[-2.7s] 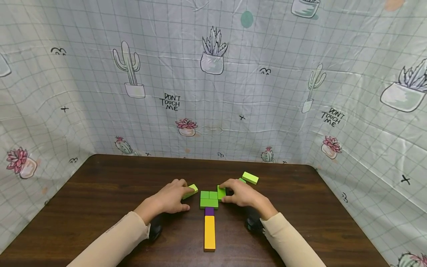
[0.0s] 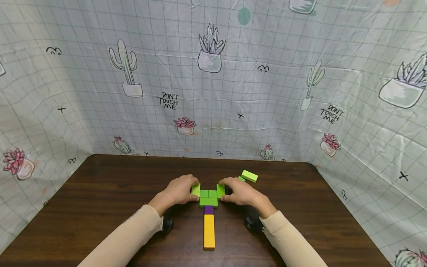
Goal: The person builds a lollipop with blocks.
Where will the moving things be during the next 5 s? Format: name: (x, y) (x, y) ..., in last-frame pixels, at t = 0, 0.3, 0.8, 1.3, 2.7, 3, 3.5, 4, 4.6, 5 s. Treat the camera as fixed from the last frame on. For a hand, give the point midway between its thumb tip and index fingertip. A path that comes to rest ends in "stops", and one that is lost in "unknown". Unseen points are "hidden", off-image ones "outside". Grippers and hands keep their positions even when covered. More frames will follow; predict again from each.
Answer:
dark green cube: hidden hidden hidden (245, 186) (241, 189) (236, 188) (225, 186) (214, 184) (207, 185) (203, 187)
right hand: (221, 189) (222, 189) (234, 180) (243, 187) (241, 188) (237, 187) (226, 184) (215, 182) (208, 183) (204, 184)

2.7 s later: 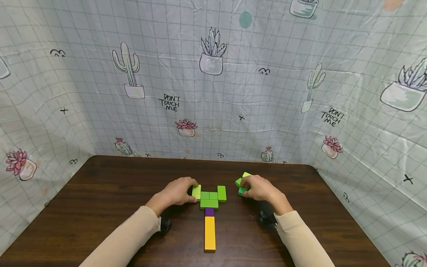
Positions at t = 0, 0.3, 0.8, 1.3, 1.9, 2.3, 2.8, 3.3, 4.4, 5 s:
dark green cube: (242, 191) (237, 190) (226, 187) (215, 186) (208, 187) (204, 188) stops
right hand: (242, 190) (238, 189) (227, 186) (216, 183) (209, 184) (205, 186) (206, 186) (207, 184) (235, 182) (237, 183)

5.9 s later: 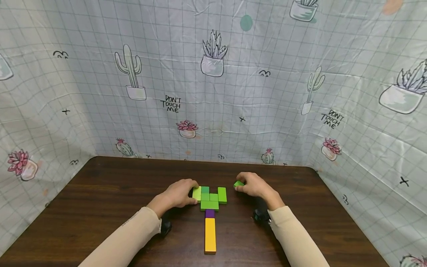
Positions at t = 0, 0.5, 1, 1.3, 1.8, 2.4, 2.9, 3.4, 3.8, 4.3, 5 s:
green cube: (238, 185) (238, 185) (229, 183) (222, 183) (214, 186) stops
right hand: (237, 182) (238, 185) (230, 182) (223, 181) (215, 185) (214, 188) (216, 187) (223, 192) (224, 193) (223, 192) (229, 183)

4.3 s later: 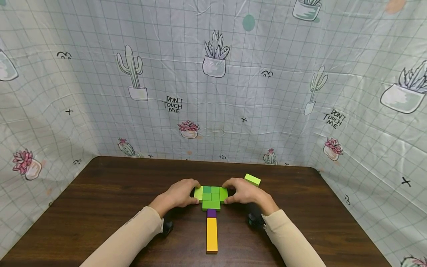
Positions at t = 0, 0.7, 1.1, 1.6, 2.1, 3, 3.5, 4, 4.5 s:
light green rectangular block: (253, 179) (250, 179) (249, 179) (251, 178) (252, 180) (233, 177) (224, 178) (224, 178) (214, 180)
right hand: (225, 193) (231, 183) (244, 178) (249, 179) (251, 179) (234, 176) (225, 176) (226, 176) (218, 178)

